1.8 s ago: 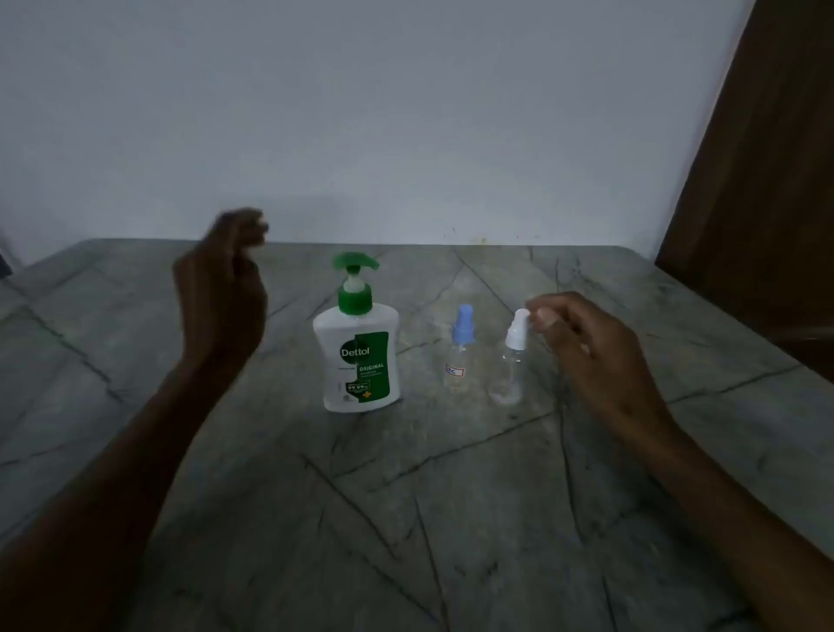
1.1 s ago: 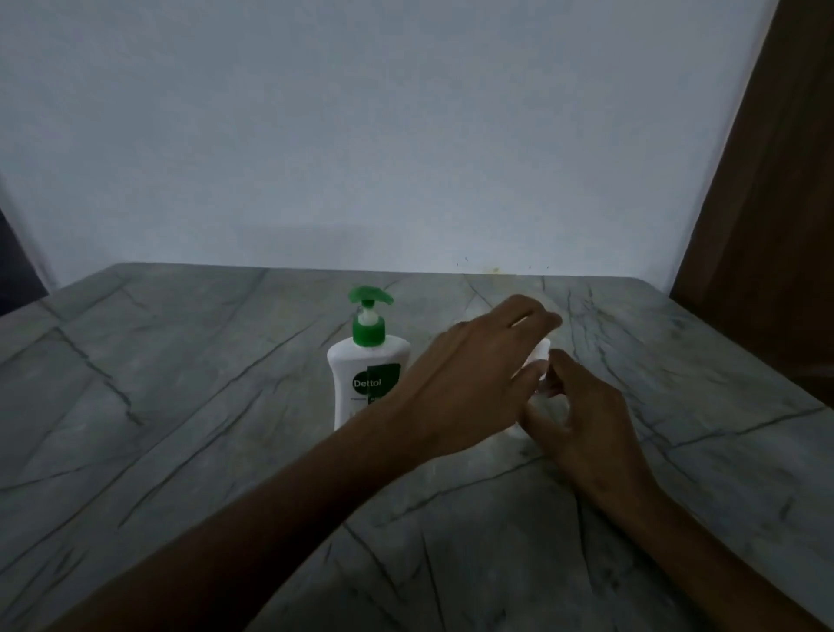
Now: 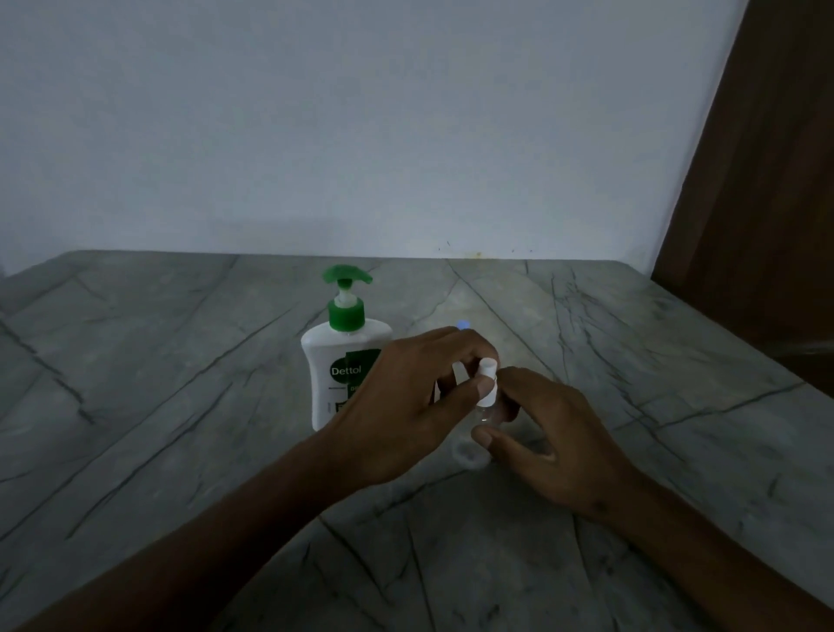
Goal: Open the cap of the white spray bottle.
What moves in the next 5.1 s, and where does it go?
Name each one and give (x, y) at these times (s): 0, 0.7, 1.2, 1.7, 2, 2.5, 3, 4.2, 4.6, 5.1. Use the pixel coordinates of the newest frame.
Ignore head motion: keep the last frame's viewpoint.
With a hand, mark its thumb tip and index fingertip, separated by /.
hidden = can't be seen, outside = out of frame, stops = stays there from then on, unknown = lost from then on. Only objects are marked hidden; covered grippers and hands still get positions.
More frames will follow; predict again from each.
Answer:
left hand: (484, 372)/(490, 368) (490, 367)/(475, 374) (487, 374)/(488, 364) (487, 366)/(461, 376) (492, 384)/(475, 350) (483, 397)/(480, 373) (508, 397)/(477, 368) (492, 392)/(487, 369) (508, 381)/(492, 354) (497, 385)/(490, 368)

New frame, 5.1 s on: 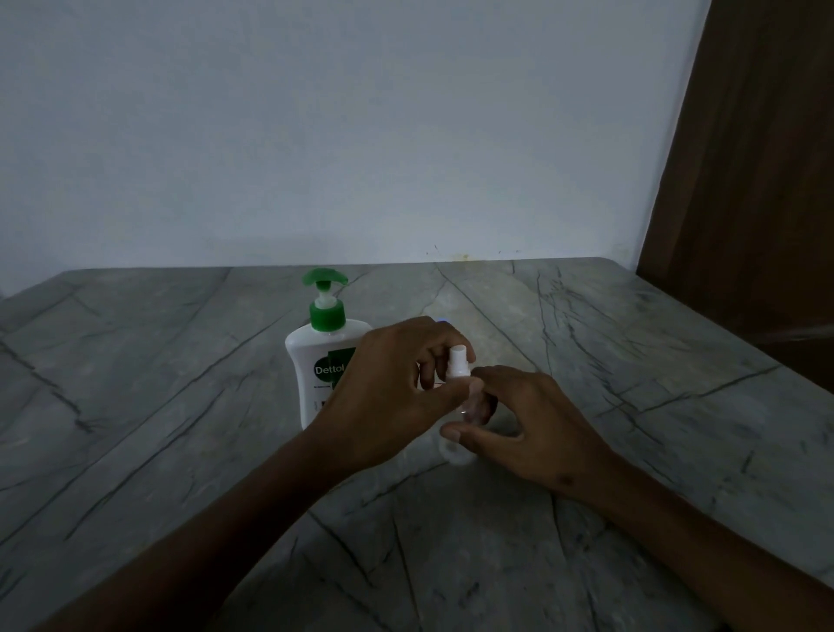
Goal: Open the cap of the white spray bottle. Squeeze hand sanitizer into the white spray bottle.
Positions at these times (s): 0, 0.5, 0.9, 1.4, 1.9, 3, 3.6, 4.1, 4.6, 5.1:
small clear plastic spray bottle: (459, 427) (458, 424) (463, 421) (460, 421) (457, 424) (429, 373) (386, 334) (387, 327) (380, 319) (388, 316)
white spray cap with dip tube: (457, 366) (421, 322) (155, 274) (242, 397) (246, 408) (320, 439) stops
left hand: (473, 377)/(466, 361) (459, 321)/(420, 330) (182, 250)/(163, 257) (270, 391)/(260, 384) (270, 405)/(261, 384) (318, 163)/(321, 191) (352, 216)/(343, 242) (354, 214)/(341, 243) (336, 217)/(323, 237) (320, 239)/(313, 235)
right hand: (442, 420)/(460, 408) (445, 424)/(473, 418) (454, 425)/(482, 418) (448, 427)/(478, 423) (448, 437)/(469, 422) (412, 377)/(428, 360) (364, 344)/(384, 326) (357, 338)/(384, 322) (359, 347)/(390, 302) (379, 348)/(407, 302)

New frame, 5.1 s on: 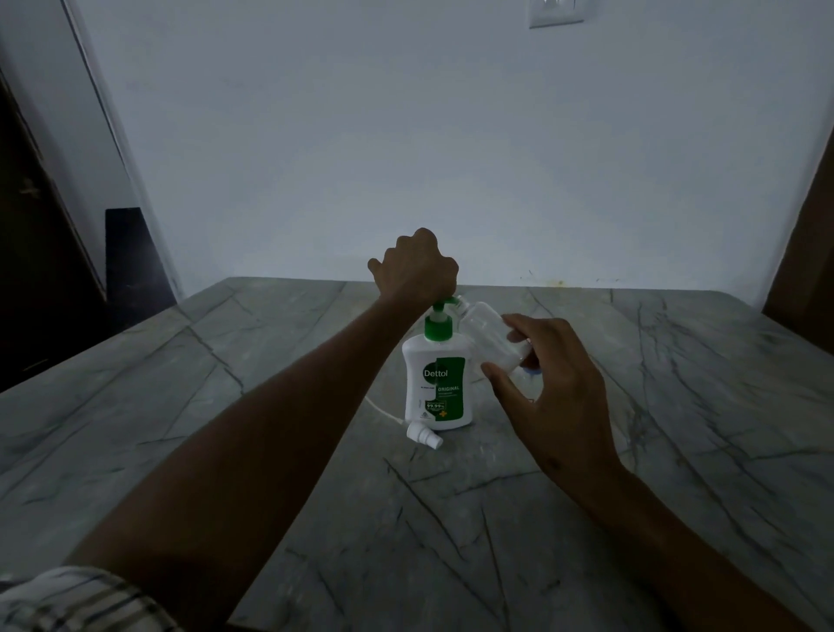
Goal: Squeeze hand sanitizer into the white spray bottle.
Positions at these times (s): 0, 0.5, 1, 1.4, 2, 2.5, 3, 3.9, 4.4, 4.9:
left hand: (434, 266)/(429, 262) (433, 267)/(431, 268) (435, 272)/(432, 273) (437, 272)/(433, 274) (445, 277)/(440, 283) (441, 276)/(436, 278) (438, 268)/(434, 271) (433, 262)/(432, 256) stops

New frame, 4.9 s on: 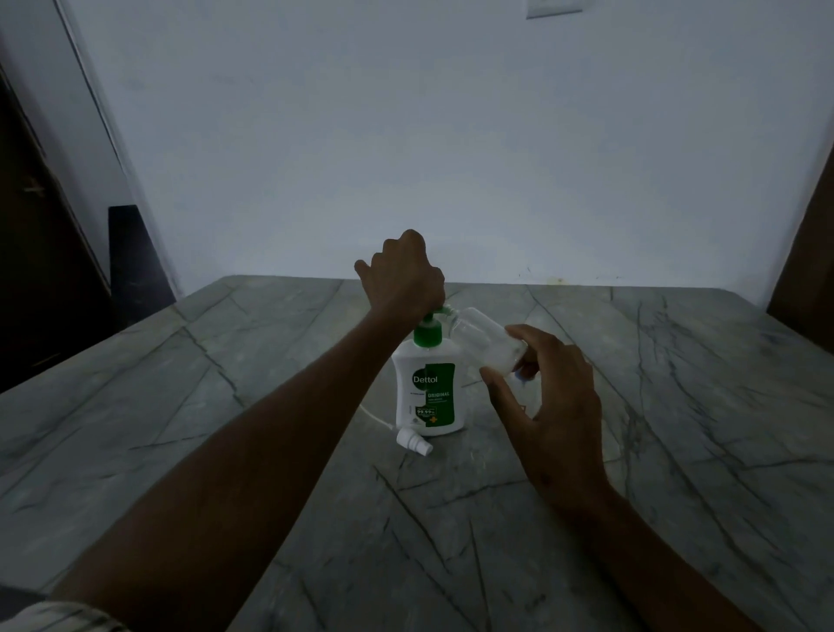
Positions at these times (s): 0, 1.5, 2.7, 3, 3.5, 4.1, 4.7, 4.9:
left hand: (417, 267)/(419, 262) (420, 268)/(420, 264) (428, 269)/(422, 266) (431, 284)/(426, 281) (414, 256)/(413, 253) (413, 258)/(423, 254) (414, 260)/(424, 256) (415, 253)/(425, 251)

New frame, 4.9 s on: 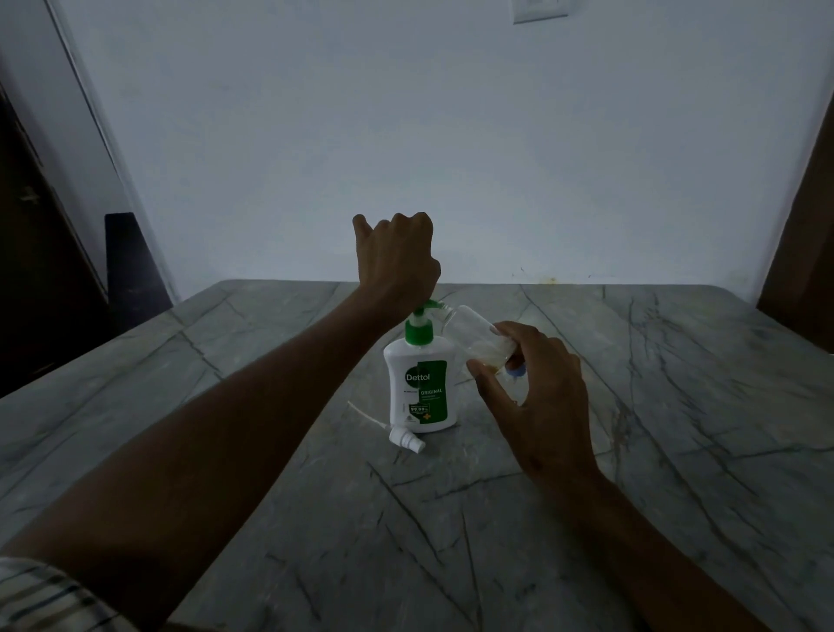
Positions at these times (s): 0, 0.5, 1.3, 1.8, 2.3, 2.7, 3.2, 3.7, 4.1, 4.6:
left hand: (405, 254)/(414, 251) (406, 252)/(419, 253) (412, 258)/(419, 260) (415, 258)/(422, 262) (412, 252)/(421, 259) (416, 257)/(423, 265) (417, 252)/(423, 261) (423, 248)/(426, 259) stops

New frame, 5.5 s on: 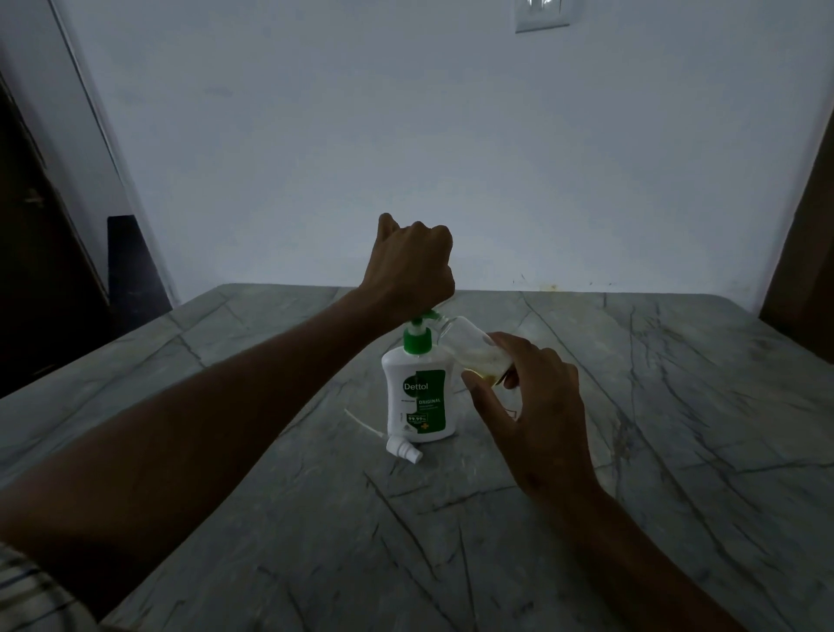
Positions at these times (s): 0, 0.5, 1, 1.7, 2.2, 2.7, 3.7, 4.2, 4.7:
left hand: (428, 256)/(431, 268) (426, 260)/(428, 269) (421, 266)/(432, 271) (422, 273)/(429, 274) (425, 271)/(431, 272) (426, 268)/(430, 269) (437, 266)/(439, 271) (432, 271)/(436, 275) (435, 275)/(441, 277)

